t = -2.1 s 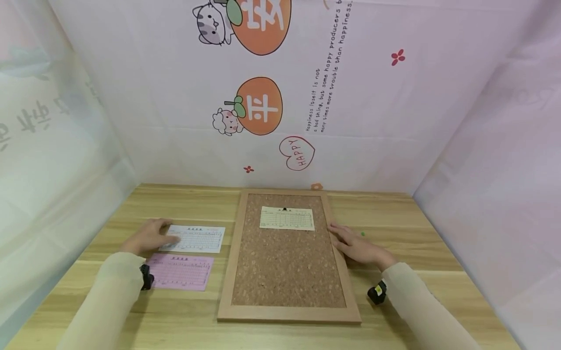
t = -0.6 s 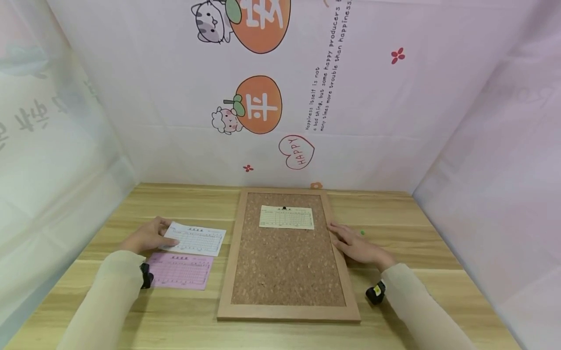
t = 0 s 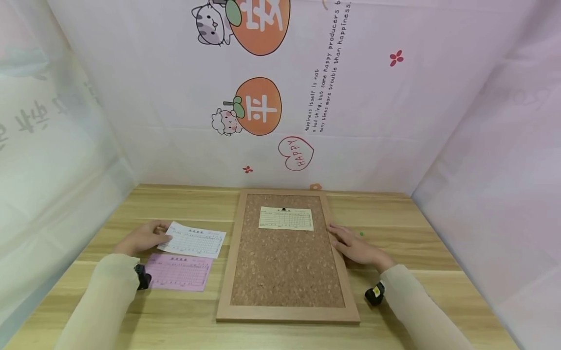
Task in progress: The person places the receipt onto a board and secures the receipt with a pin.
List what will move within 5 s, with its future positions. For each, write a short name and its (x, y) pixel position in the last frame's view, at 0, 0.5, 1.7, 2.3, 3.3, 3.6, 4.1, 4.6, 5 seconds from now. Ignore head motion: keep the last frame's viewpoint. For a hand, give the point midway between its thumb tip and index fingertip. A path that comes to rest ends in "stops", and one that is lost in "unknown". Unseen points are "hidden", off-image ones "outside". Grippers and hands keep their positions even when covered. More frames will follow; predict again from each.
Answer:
white paper receipt: (192, 240) (192, 238) (197, 227) (207, 225) (238, 226) (248, 226) (262, 227) (272, 227) (275, 229)
left hand: (176, 233) (176, 228) (180, 215) (187, 215) (217, 218) (228, 219) (241, 218) (250, 219) (252, 218)
right hand: (335, 233) (335, 232) (335, 233) (335, 233) (330, 234) (322, 233) (310, 230) stops

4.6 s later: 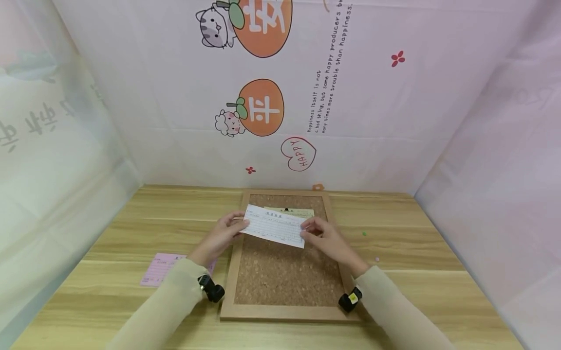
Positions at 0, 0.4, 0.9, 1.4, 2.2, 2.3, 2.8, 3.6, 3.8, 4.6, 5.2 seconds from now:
white paper receipt: (274, 227) (278, 229) (282, 236) (287, 241) stops
left hand: (253, 218) (255, 217) (263, 229) (267, 235) (269, 239) stops
right hand: (307, 232) (310, 233) (314, 236) (318, 239) (320, 241) (320, 241) (320, 242) (320, 243) (320, 243) (321, 242) (342, 224)

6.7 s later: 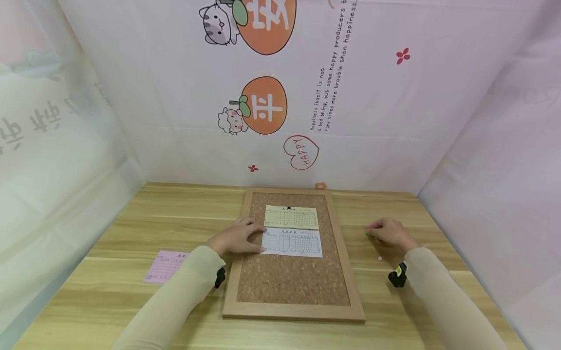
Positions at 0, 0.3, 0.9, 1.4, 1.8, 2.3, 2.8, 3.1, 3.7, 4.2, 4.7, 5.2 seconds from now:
green pushpin: (368, 232) (367, 232) (368, 232) (366, 230) (364, 228) (357, 226) (342, 224) (332, 220) (315, 218) (303, 222) (294, 226) (290, 227)
right hand: (372, 232) (372, 232) (372, 232) (371, 228) (370, 226) (364, 224) (350, 221) (339, 217) (321, 219) (308, 223) (300, 226) (295, 226)

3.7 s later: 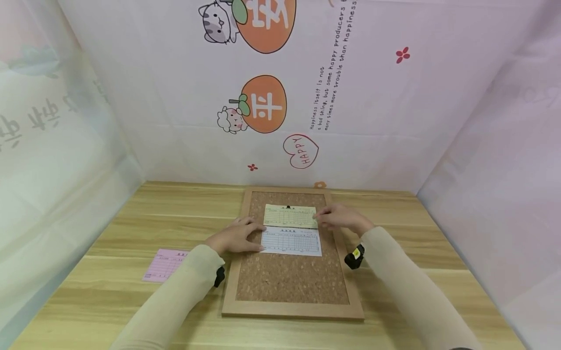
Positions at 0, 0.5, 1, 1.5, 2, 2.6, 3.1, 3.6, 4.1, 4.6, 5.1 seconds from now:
green pushpin: (315, 217) (302, 221) (293, 225) (289, 226) stops
right hand: (321, 218) (308, 222) (299, 225) (294, 225) stops

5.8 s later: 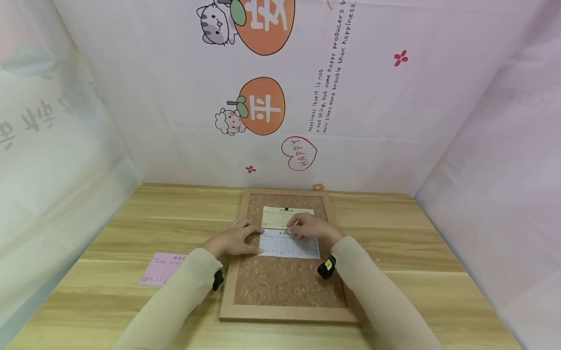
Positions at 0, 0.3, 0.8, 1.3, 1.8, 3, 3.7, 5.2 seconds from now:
left hand: (268, 240) (269, 241) (268, 241) (268, 241) (268, 241) (262, 235) (227, 236) (172, 253)
right hand: (293, 229) (299, 231) (313, 240) (329, 250) (343, 257) (344, 261) stops

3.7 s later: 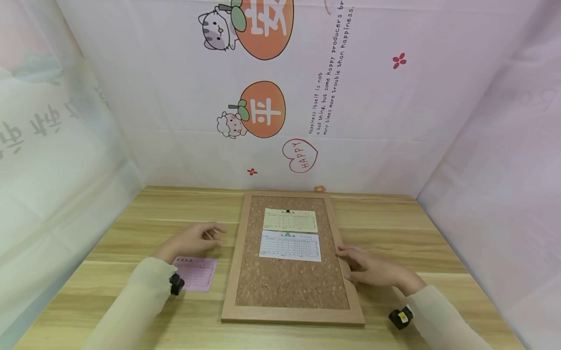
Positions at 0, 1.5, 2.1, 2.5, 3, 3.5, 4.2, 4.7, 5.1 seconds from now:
pink paper receipt: (193, 274) (193, 274) (181, 273) (182, 273) (182, 273) (182, 271) (182, 270) (183, 267) (186, 267)
left hand: (229, 238) (174, 254) (173, 262) (171, 264) (170, 266) (169, 266) (170, 263) (173, 261) (175, 262)

